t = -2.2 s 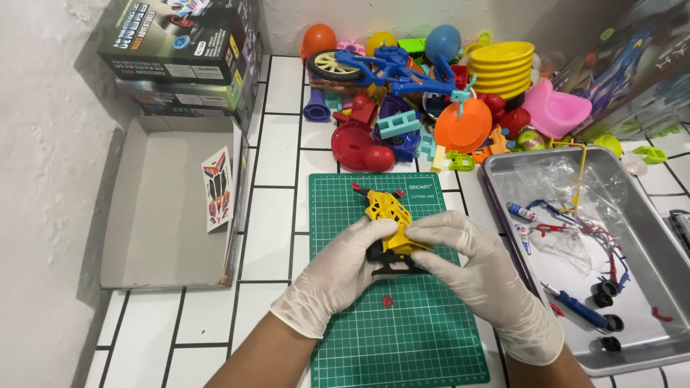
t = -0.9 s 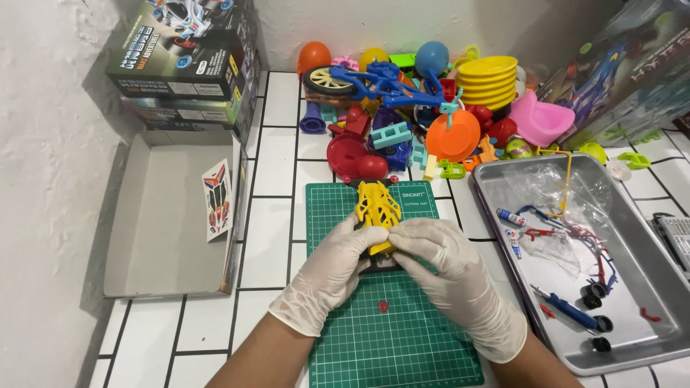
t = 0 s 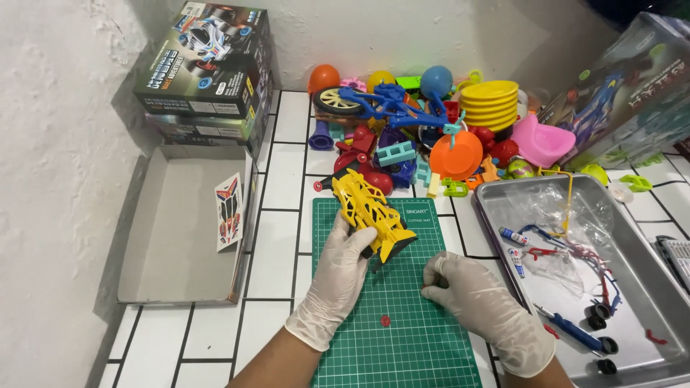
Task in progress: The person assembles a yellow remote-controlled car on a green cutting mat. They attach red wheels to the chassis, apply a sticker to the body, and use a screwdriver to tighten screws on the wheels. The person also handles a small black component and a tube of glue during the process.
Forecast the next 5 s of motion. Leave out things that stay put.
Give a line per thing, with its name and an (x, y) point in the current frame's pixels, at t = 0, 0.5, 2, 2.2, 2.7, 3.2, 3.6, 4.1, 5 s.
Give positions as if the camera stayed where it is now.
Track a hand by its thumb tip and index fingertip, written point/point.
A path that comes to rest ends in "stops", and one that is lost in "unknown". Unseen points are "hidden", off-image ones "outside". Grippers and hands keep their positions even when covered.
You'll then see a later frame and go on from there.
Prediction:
yellow toy car: (371, 213) (374, 220) (374, 219) (369, 216) (349, 208) (356, 217) stops
small red roller wheel: hidden (428, 254) (411, 262) (412, 255) (398, 225) (408, 228) (412, 232) stops
small red roller wheel: (385, 321) (385, 321) (385, 321) (385, 321) (387, 317) (395, 280) (387, 273) (383, 277) hidden
left hand: (372, 229)/(368, 196) (376, 225)/(374, 204) (377, 227)/(375, 201) (372, 222)/(371, 199) (351, 210)/(348, 195) (362, 218)/(353, 200) (366, 223)/(355, 205) stops
right hand: (424, 294)/(433, 291) (431, 259)/(427, 248) (416, 269)/(406, 254) (413, 270)/(406, 243) (391, 327)/(384, 311) (396, 286)/(391, 275) (387, 282)/(383, 268) stops

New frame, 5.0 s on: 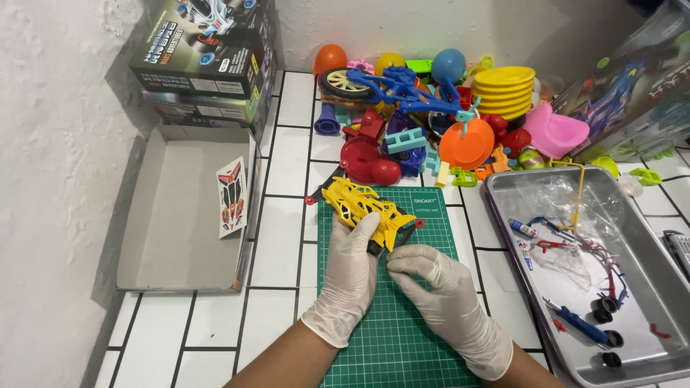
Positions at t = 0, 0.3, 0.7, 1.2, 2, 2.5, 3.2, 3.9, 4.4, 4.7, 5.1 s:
yellow toy car: (365, 210) (366, 210) (369, 211) (371, 210) (368, 208) (372, 207) (378, 213) (225, 197) (186, 186) (194, 192) (203, 188)
small red roller wheel: (419, 224) (420, 224) (423, 225) (425, 225) (423, 224) (425, 227) (427, 249) (270, 243) (223, 224) (226, 237) (233, 233)
small red roller wheel: hidden hidden hidden hidden (389, 267) (390, 266) (371, 277) (184, 265) (147, 240) (156, 244) hidden
left hand: (372, 214)/(360, 196) (372, 215)/(361, 195) (376, 215)/(364, 194) (377, 215)/(366, 193) (374, 212)/(365, 191) (379, 213)/(367, 191) (382, 215)/(382, 201) (229, 202)/(225, 188) (193, 187)/(183, 177) (199, 197)/(172, 181) (208, 192)/(183, 181)
right hand: (391, 273)/(389, 267) (393, 277)/(390, 266) (392, 276)/(390, 265) (392, 276)/(387, 262) (391, 275)/(389, 257) (384, 276)/(395, 263) (449, 216)/(438, 212) (227, 195)/(245, 205) (226, 196)/(244, 189) (241, 240)/(251, 216) (216, 250)/(229, 250)

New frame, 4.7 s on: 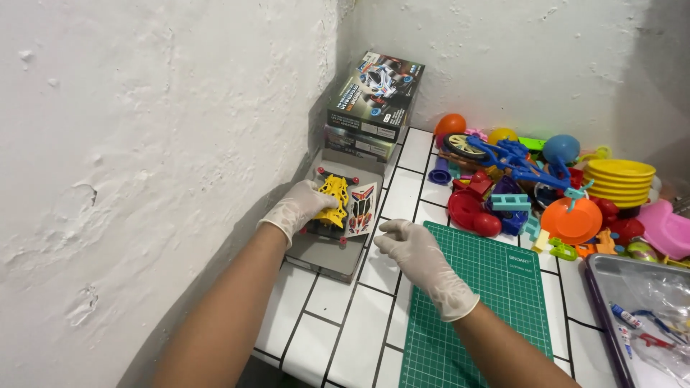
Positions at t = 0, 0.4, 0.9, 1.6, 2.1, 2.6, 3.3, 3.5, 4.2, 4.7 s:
small red roller wheel: (343, 242) (345, 242) (342, 242) (333, 239) (332, 238) (346, 240) (373, 246) (373, 246) hidden hidden
left hand: (342, 206)/(320, 191) (344, 205)/(325, 192) (338, 201)/(322, 187) (330, 198)/(317, 187) (328, 198)/(317, 184) (424, 241)/(415, 229) outside/(640, 374) (665, 378)/(664, 364) (659, 364)/(664, 357) (663, 381)/(655, 344)
right hand: (373, 243)/(378, 229) (352, 245)/(357, 250) (364, 232)/(367, 239) (355, 227)/(362, 241) (352, 222)/(369, 237) (476, 323)/(475, 321) outside outside outside outside

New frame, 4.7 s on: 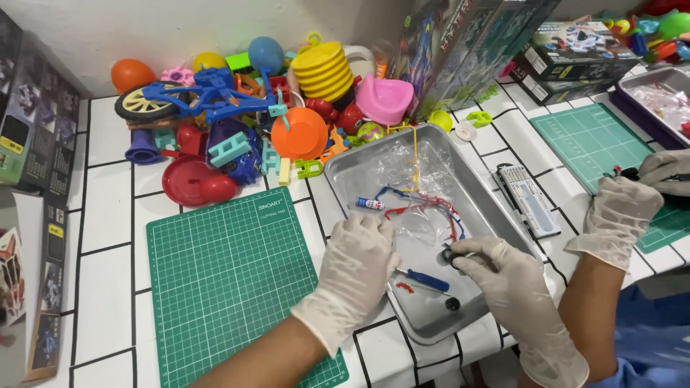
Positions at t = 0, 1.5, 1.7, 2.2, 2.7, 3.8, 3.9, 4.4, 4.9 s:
black toy tire: hidden (423, 280) (427, 275) (394, 247) (394, 251) (395, 260) (395, 260) (395, 262) (401, 270)
black toy tire: (453, 304) (453, 304) (453, 304) (453, 304) (459, 296) (410, 266) (411, 266) (414, 266) (422, 272)
left hand: (398, 255)/(386, 225) (432, 291)/(433, 276) (431, 288)/(433, 272) (396, 258)/(397, 238) (403, 259)/(397, 250) (413, 271)/(406, 253) (412, 269)/(409, 252) (412, 274)/(410, 255) (416, 280)/(420, 266)
right hand: (459, 261)/(454, 249) (435, 283)/(429, 274) (432, 282)/(430, 273) (454, 265)/(454, 251) (457, 307)/(462, 298) (415, 292)/(420, 278) (415, 288)/(418, 274) (422, 287)/(424, 270) (429, 280)/(428, 265)

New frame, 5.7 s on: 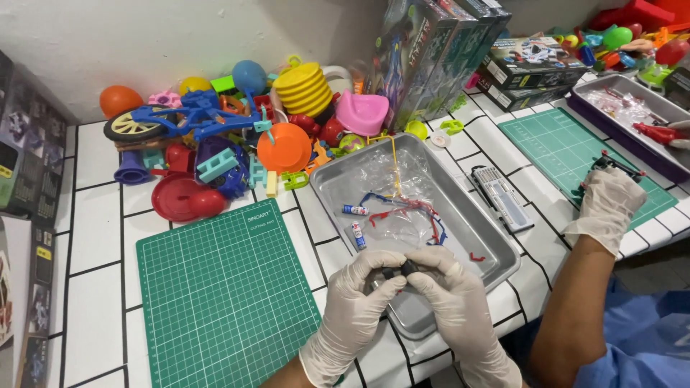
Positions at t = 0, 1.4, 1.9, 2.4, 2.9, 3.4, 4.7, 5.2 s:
yellow toy car: hidden outside outside outside outside outside outside (237, 260)
small red roller wheel: hidden outside outside outside outside outside hidden (246, 336)
black toy tire: (388, 273) (380, 263) (379, 271) (375, 270) (342, 244) (294, 293) (282, 295) (282, 295)
black toy tire: (409, 267) (437, 271) (438, 252) hidden hidden hidden (391, 260) (391, 260)
left hand: (404, 279)/(402, 262) (396, 270)/(393, 252) (404, 278)/(392, 267) (390, 271)/(390, 260) (346, 250)/(354, 220) (294, 303)/(297, 282) outside (256, 278)/(197, 230)
right hand: (410, 276)/(406, 256) (439, 278)/(440, 266) (439, 256)/(436, 242) (435, 254)/(436, 242) (420, 267)/(419, 257) (398, 259)/(395, 256) unknown

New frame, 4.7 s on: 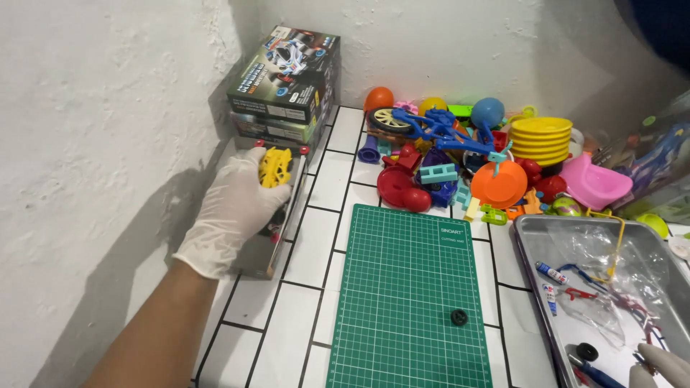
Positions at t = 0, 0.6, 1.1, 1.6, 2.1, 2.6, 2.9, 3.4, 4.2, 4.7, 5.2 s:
yellow toy car: (274, 178) (438, 264) (434, 269) (425, 260) (415, 250) (424, 258) (412, 260) (405, 270) (415, 261) stops
small red roller wheel: hidden (429, 333) (434, 319) (448, 310) (447, 294) (444, 308) (426, 309) (419, 320) hidden hidden hidden
small red roller wheel: hidden hidden hidden (399, 295) (399, 286) (399, 292) (392, 296) (381, 303) stops
blue screwdriver: (598, 376) (598, 376) (598, 376) (598, 376) (598, 376) (598, 376) (586, 376) (581, 374) (578, 369) (603, 370) (603, 370)
left hand: (292, 191)/(264, 151) (454, 288)/(425, 224) (448, 270)/(441, 248) (440, 257)/(433, 245) (426, 245)/(427, 239) (435, 257)/(429, 245) (427, 264)/(416, 246) (416, 268)/(392, 247) (460, 295)/(466, 271) (479, 308)/(481, 289) (456, 319)/(451, 318)

